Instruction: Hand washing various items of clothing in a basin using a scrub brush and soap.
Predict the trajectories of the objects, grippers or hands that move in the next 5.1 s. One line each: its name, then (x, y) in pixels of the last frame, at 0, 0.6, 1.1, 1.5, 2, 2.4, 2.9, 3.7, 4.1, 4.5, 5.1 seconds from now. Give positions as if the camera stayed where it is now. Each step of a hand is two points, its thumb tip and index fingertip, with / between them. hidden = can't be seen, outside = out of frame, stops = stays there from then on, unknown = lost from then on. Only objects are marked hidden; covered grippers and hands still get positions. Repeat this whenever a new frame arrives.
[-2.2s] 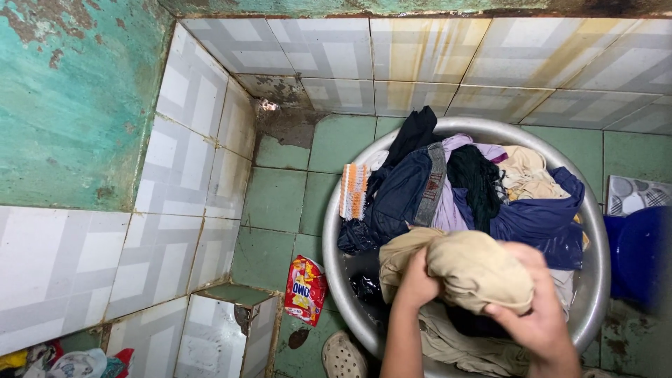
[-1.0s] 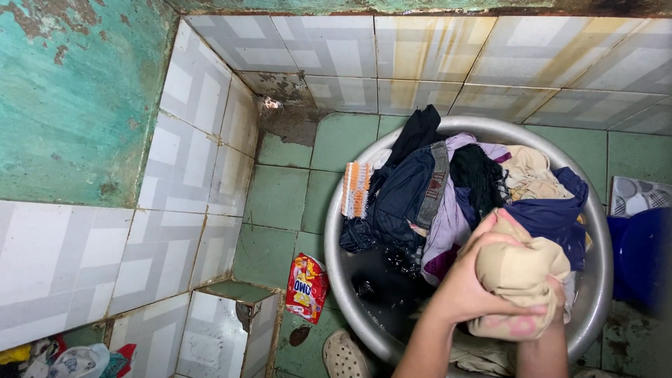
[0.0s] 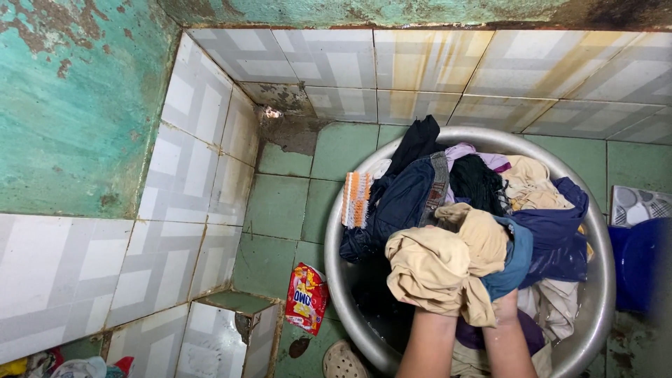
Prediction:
beige garment with teal trim: (457, 262) (500, 285) (502, 290) (478, 298) (504, 279) (513, 279) (519, 286) (594, 254) (629, 228) (632, 240) (639, 268)
left hand: (470, 253)/(455, 224) (505, 288)/(486, 212) (485, 283)/(481, 267) (457, 294)/(467, 271) (508, 305)/(508, 252) (537, 285)/(513, 276) (502, 288)/(489, 296) (469, 271)/(469, 240) (424, 254)/(421, 237) (414, 242)/(409, 234) (466, 261)/(436, 233)
right hand: (517, 253)/(493, 227) (528, 274)/(508, 259) (560, 262)/(567, 248) (510, 328)/(471, 260) (554, 273)/(544, 230) (558, 289)/(540, 259) (532, 280)/(532, 292) (574, 269)/(603, 260) (590, 262)/(630, 243) (586, 259)/(639, 234) (494, 254)/(497, 237)

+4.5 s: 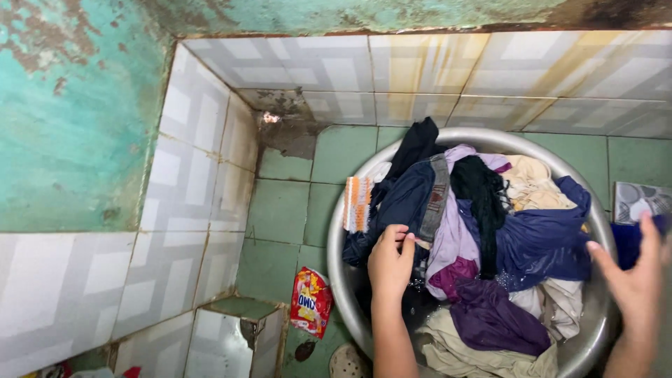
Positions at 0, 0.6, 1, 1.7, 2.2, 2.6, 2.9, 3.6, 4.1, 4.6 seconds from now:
beige garment with teal trim: (625, 227) (627, 257) (628, 291) stops
navy blue garment: (536, 239) (536, 239) (536, 239) (536, 239) (484, 287) (442, 374) (448, 330) (487, 322) (439, 283) (457, 278)
lilac garment with magenta trim: (452, 236) (452, 236) (468, 230) (392, 250) stops
greenish-black garment: (479, 197) (479, 197) (479, 197) (444, 240) (420, 273) (376, 290) stops
left hand: (409, 235)/(404, 227) (462, 253)/(431, 226) (426, 247)/(409, 243) (453, 262)/(442, 223) (436, 295)/(418, 266) (462, 316)/(472, 266) (463, 282)/(462, 254) (511, 311)/(482, 272) (442, 230)/(418, 207) (378, 220)/(360, 208)
right hand: (582, 248)/(634, 222) (491, 245)/(493, 228) (521, 249)/(507, 233) (465, 294)/(458, 272) (545, 269)/(556, 259) (503, 322)/(519, 294) (538, 325)/(588, 251) (587, 303)/(593, 291) (493, 262)/(479, 234) (556, 262)/(558, 236)

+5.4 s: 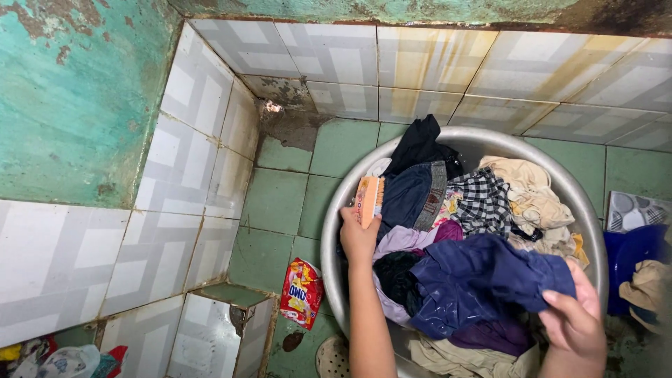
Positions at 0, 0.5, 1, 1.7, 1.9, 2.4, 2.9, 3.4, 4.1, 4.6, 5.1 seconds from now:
navy blue garment: (483, 278) (463, 274) (450, 272) (525, 288) (467, 292) (528, 285) (485, 298) (433, 253) (491, 260) (501, 267) (504, 270)
orange scrub brush: (369, 201) (424, 210) (581, 296) (356, 227) (531, 278) (458, 249) (424, 276) (502, 261) (421, 238) (398, 233) (346, 239)
left hand: (379, 215)/(353, 209) (442, 236)/(411, 206) (590, 330)/(529, 255) (395, 239)/(380, 212) (506, 275)/(494, 253) (475, 259)/(454, 228) (449, 300)/(406, 256) (520, 283)/(506, 241) (443, 254)/(416, 224) (425, 243)/(407, 218) (376, 239)/(358, 218)
right hand: (546, 292)/(547, 261) (507, 283)/(507, 264) (493, 268)/(492, 251) (649, 282)/(611, 274) (597, 276)/(574, 270) (615, 279)/(585, 273) (551, 354)/(517, 344) (525, 254)/(512, 251) (587, 256)/(567, 245) (613, 259)/(581, 253) (633, 273)/(608, 267)

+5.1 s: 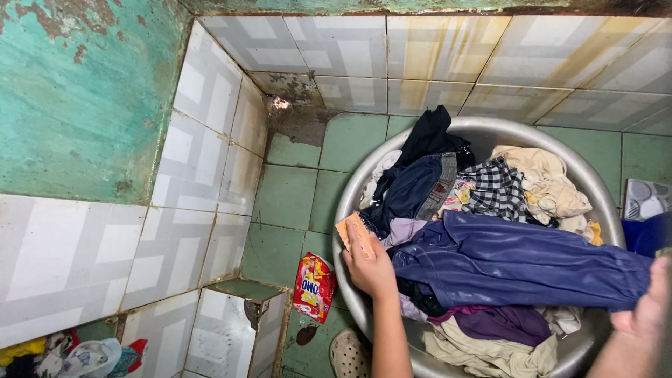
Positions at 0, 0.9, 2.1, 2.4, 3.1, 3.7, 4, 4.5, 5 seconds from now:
navy blue garment: (514, 265) (522, 263) (496, 257) (519, 272) (505, 282) (478, 268) (509, 275) (486, 292) (495, 305)
orange scrub brush: (356, 236) (404, 228) (366, 229) (433, 236) (386, 224) (419, 217) stops
left hand: (385, 236)/(367, 216) (421, 241)/(416, 220) (387, 238)/(368, 226) (438, 252)/(435, 229) (407, 231)/(385, 209) (516, 332)/(514, 261) (492, 288)/(494, 272) (489, 312)/(469, 307) (503, 265)/(489, 240)
right hand: (647, 265)/(621, 260) (657, 261)/(615, 258) (624, 258)/(595, 253) (639, 287)/(609, 277) (630, 291)/(624, 283) (563, 289)/(540, 269) (560, 286)/(558, 264) (490, 308)/(500, 287) (544, 332)/(556, 315)

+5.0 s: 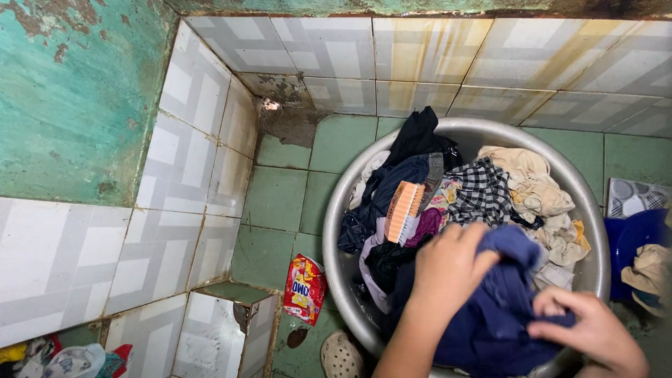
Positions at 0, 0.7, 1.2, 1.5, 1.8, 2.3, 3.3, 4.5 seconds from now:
navy blue garment: (488, 305) (463, 280) (463, 263) (478, 240) (479, 250) (441, 259) (436, 246) (468, 259)
orange scrub brush: (404, 212) (398, 231) (410, 244) (458, 240) (449, 249) (508, 250) (478, 250) (447, 243)
left hand: (496, 264)/(482, 239) (410, 233)/(377, 211) (414, 242)/(388, 217) (467, 253)/(441, 217) (464, 261)/(464, 236) (496, 259)/(499, 236) (435, 249)/(426, 234) (462, 256)/(466, 237)
right hand: (536, 331)/(547, 313) (500, 265)/(517, 249) (500, 260)/(492, 242) (511, 254)/(509, 245) (548, 256)/(541, 249) (548, 248)/(538, 248) (534, 245)/(518, 237) (579, 248)/(554, 245)

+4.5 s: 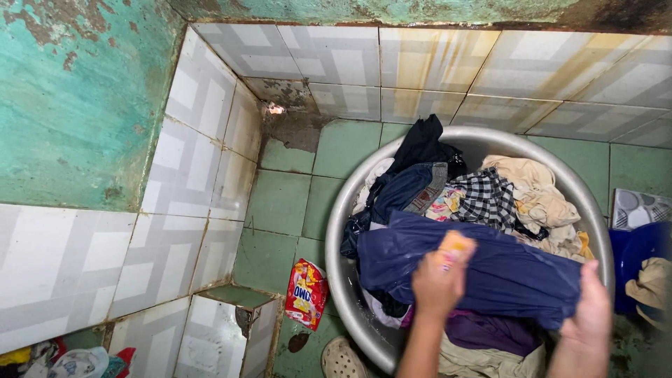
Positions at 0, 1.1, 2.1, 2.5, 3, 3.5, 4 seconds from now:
navy blue garment: (472, 269) (466, 263) (441, 262) (477, 272) (473, 270) (462, 267) (471, 275)
orange scrub brush: (453, 255) (443, 241) (468, 246) (397, 241) (425, 247) (441, 245) (419, 186)
left hand: (466, 266)/(471, 248) (460, 253)/(460, 232) (477, 260)/(467, 235) (418, 246)/(406, 227) (447, 256)/(446, 240) (458, 256)/(458, 236) (455, 240)/(427, 193)
right hand: (585, 261)/(560, 257) (567, 257)/(552, 256) (539, 253)/(527, 255) (583, 260)/(574, 253) (578, 263)/(567, 263) (565, 266)/(550, 266) (535, 279)/(524, 274)

